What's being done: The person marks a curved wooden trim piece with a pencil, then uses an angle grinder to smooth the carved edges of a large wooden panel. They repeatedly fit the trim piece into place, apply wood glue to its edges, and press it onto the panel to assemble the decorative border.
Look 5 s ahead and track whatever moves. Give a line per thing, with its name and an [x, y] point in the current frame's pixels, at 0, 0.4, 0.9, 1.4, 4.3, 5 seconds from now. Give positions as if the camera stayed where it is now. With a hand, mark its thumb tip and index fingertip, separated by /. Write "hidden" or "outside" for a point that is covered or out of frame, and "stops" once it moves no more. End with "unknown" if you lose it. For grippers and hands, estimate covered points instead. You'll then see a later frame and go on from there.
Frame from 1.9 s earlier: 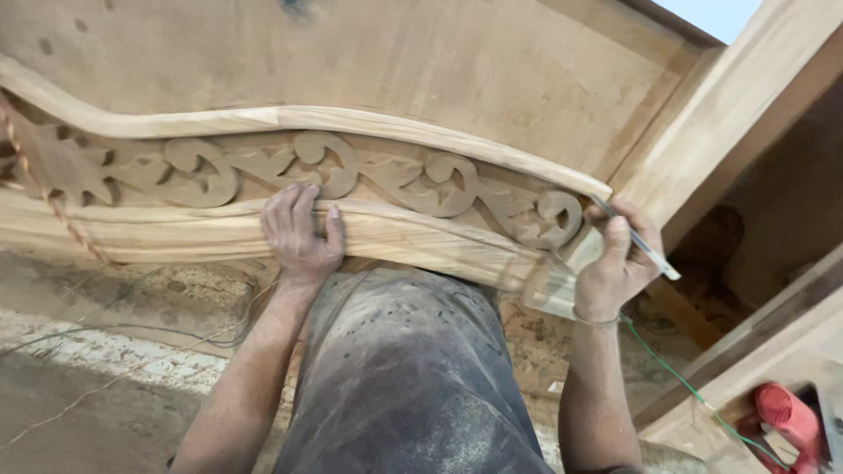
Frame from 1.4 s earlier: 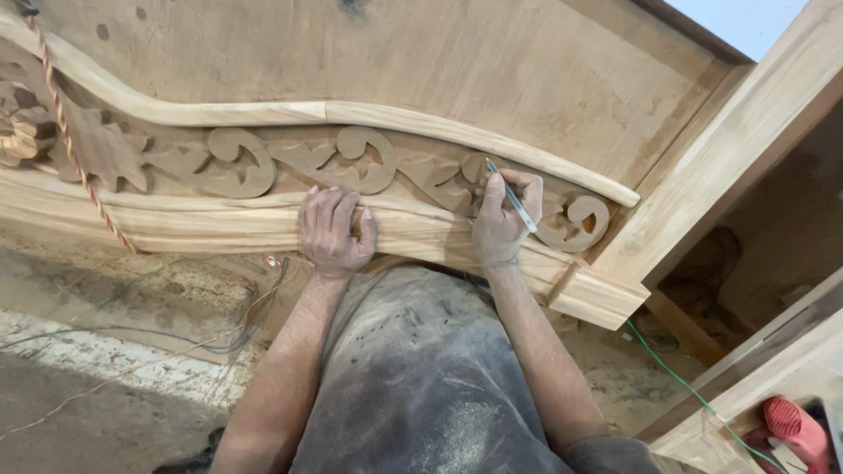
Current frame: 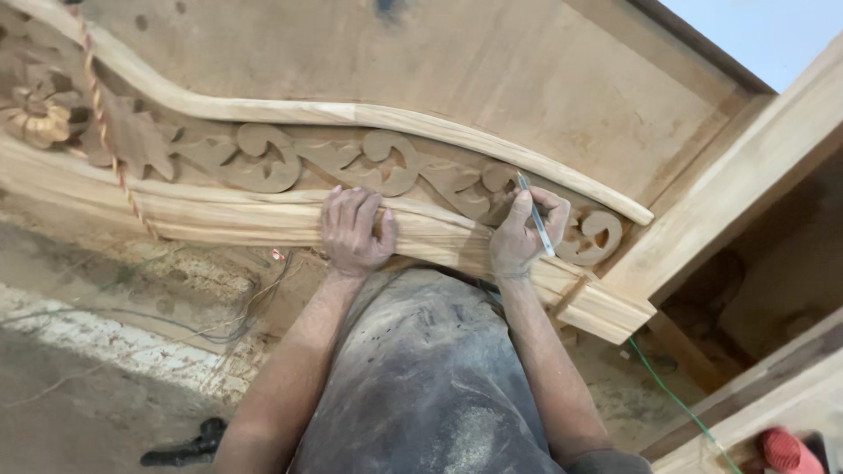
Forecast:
pencil: [536, 215] [424, 172] [415, 169] [420, 170] hidden hidden
angle grinder: hidden hidden hidden hidden outside [596, 259]
left hand: [387, 208]/[377, 195] [394, 210]/[384, 197] [396, 213]/[386, 197] [394, 211]/[387, 199] [162, 74]/[164, 51] [599, 356]/[551, 296]
right hand: [528, 190]/[533, 192] [406, 158]/[412, 152] [397, 154]/[404, 149] [401, 153]/[410, 149] outside/[821, 449] [618, 266]/[569, 235]

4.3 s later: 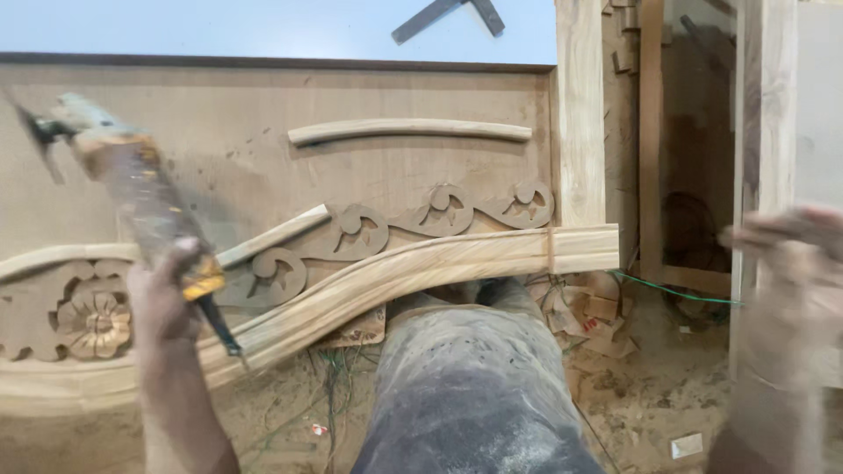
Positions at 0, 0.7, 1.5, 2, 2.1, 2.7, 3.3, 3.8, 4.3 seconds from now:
angle grinder: [134, 195] [535, 204] [556, 97] [494, 122] [493, 121] [483, 118] [487, 126] [495, 135] [481, 120]
twisted red and yellow power cord: hidden hidden [583, 259] [629, 202] [633, 191] [626, 177] [623, 206] [616, 237] [637, 202]
left hand: [194, 242]/[189, 235] [593, 267]/[530, 250] [582, 279]/[564, 286] [620, 246]/[609, 254] [625, 232]/[614, 240] [614, 219]/[605, 227] [608, 239]/[600, 245] [600, 260]/[592, 268] [627, 236]/[620, 241]
right hand: [709, 224]/[719, 185] [550, 197]/[510, 205] [558, 96]/[525, 108] [493, 132]/[477, 137] [491, 132]/[476, 137] [478, 133]/[468, 134] [483, 138]/[470, 141] [489, 145]/[477, 144] [477, 129]/[465, 133]

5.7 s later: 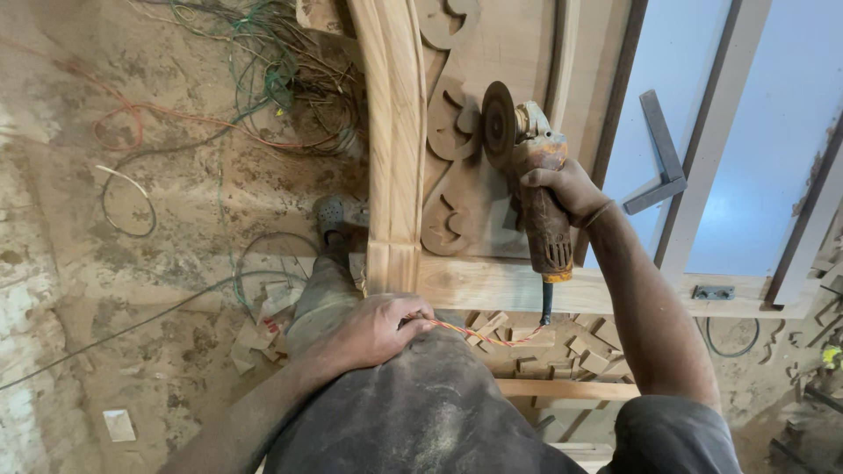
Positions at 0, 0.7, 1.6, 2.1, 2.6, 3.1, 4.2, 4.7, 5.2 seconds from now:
angle grinder: [540, 184] [515, 200] [549, 164] [551, 166] [545, 182] [524, 197] [552, 77] [552, 68] [545, 74]
twisted red and yellow power cord: [474, 334] [416, 335] [500, 329] [501, 326] [479, 338] [428, 340] [517, 275] [517, 267] [509, 277]
left hand: [432, 327]/[428, 319] [384, 321]/[387, 316] [459, 340]/[462, 325] [460, 337]/[460, 322] [436, 340]/[437, 325] [399, 327]/[401, 321] [476, 297]/[472, 285] stops
right hand: [527, 180]/[520, 173] [509, 189]/[507, 180] [535, 160]/[531, 154] [537, 163]/[532, 156] [533, 176]/[527, 165] [514, 186]/[512, 178] [540, 73]/[533, 67] [538, 66]/[536, 58] [535, 66]/[527, 64]

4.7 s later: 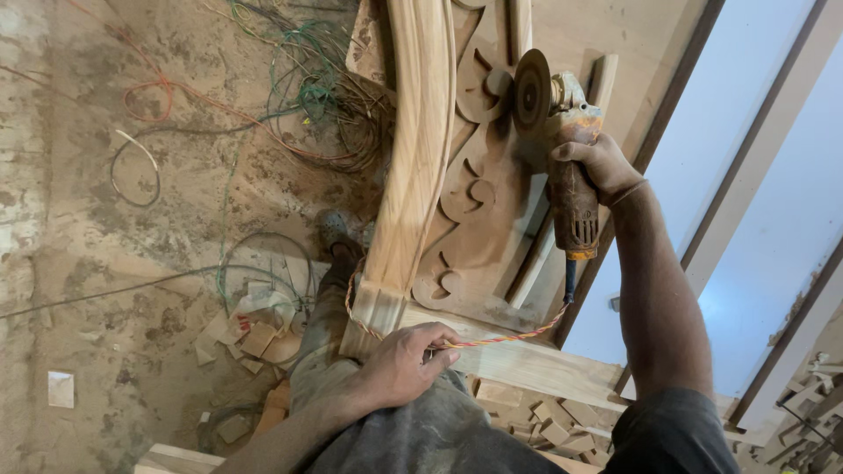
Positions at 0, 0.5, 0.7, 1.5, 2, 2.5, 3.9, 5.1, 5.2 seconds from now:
angle grinder: [570, 158] [563, 161] [558, 162] [537, 162] [553, 165] [550, 161] [567, 154] [544, 161] [544, 164]
twisted red and yellow power cord: [498, 341] [489, 348] [485, 353] [469, 353] [484, 354] [482, 353] [502, 339] [477, 355] [473, 355]
right hand: [558, 154]/[557, 145] [556, 153]/[549, 148] [550, 152]/[546, 147] [532, 147]/[529, 143] [546, 155]/[542, 147] [541, 148]/[538, 139] [559, 152]/[552, 142] [537, 151]/[535, 138] [543, 152]/[540, 139]

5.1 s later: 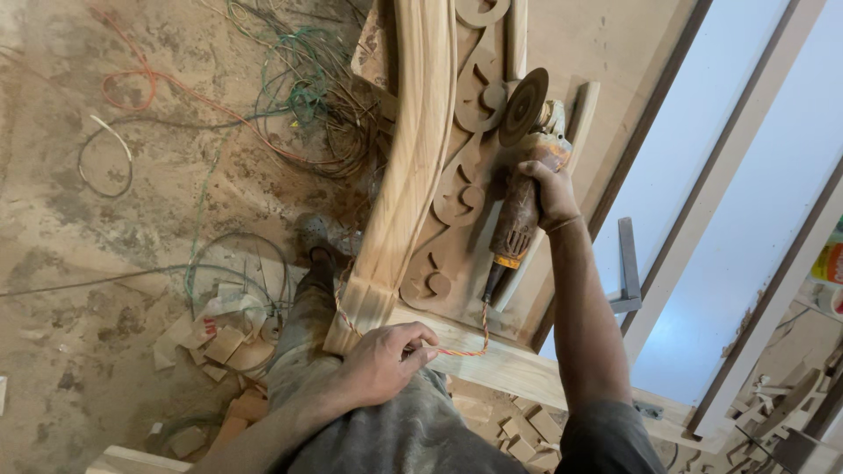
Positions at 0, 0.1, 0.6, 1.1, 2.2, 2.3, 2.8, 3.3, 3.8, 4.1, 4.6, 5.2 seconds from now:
angle grinder: [529, 174] [530, 177] [529, 178] [518, 176] [396, 267] [381, 252] [418, 112] outside outside outside outside outside
long wavy wooden trim: [518, 37] [518, 37] [518, 37] [518, 37] [518, 37] [518, 37] [518, 37] [518, 37] [518, 37] outside outside outside
twisted red and yellow power cord: [461, 353] [458, 353] [460, 356] [449, 360] hidden hidden hidden hidden outside outside [473, 30] [473, 30]
left hand: [435, 353]/[431, 343] [432, 353]/[429, 342] [428, 357]/[426, 345] [428, 356]/[424, 346] [296, 323]/[344, 282] [285, 309]/[332, 267] [358, 200]/[391, 152] [476, 95]/[490, 3] outside outside outside outside
right hand: [525, 164]/[522, 153] [529, 165]/[526, 153] [522, 164]/[519, 153] [515, 153]/[514, 150] [440, 256]/[422, 235] [429, 247]/[413, 224] [455, 129]/[436, 103] outside/[532, 0] outside outside [512, 75]/[530, 71] [479, 94]/[491, 89]

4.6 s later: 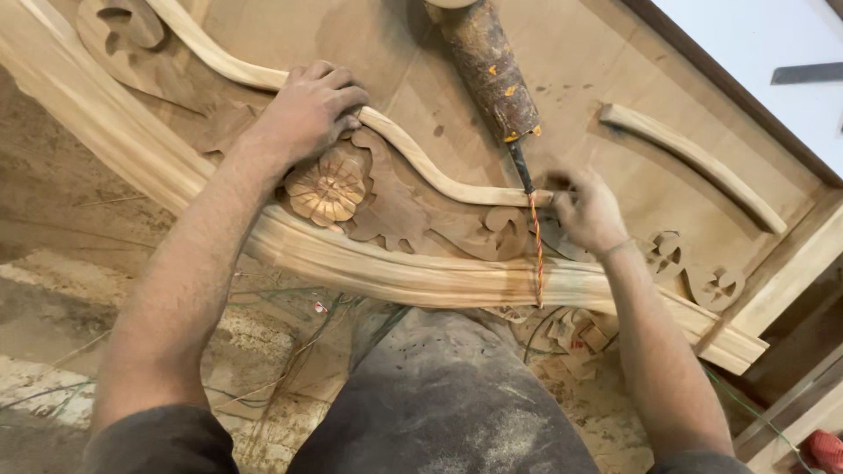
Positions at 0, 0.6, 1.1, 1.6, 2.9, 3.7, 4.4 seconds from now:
short curved wooden trim: [698, 158] [698, 158] [698, 158] [698, 158] [698, 158] [695, 206] [677, 225]
long wavy wooden trim: [375, 121] [371, 112] [369, 99] [375, 101] [360, 108] [415, 150] [414, 150]
left hand: [361, 123]/[365, 101] [365, 120]/[371, 97] [379, 114]/[386, 95] [382, 116]/[389, 94] [364, 120]/[365, 95] [566, 209]/[571, 178] [556, 199]/[557, 182]
right hand: [557, 188]/[551, 163] [546, 205]/[541, 188] [549, 195]/[548, 177] [554, 197]/[551, 177] [531, 194]/[529, 182] [671, 210]/[671, 191] [645, 229]/[649, 208]

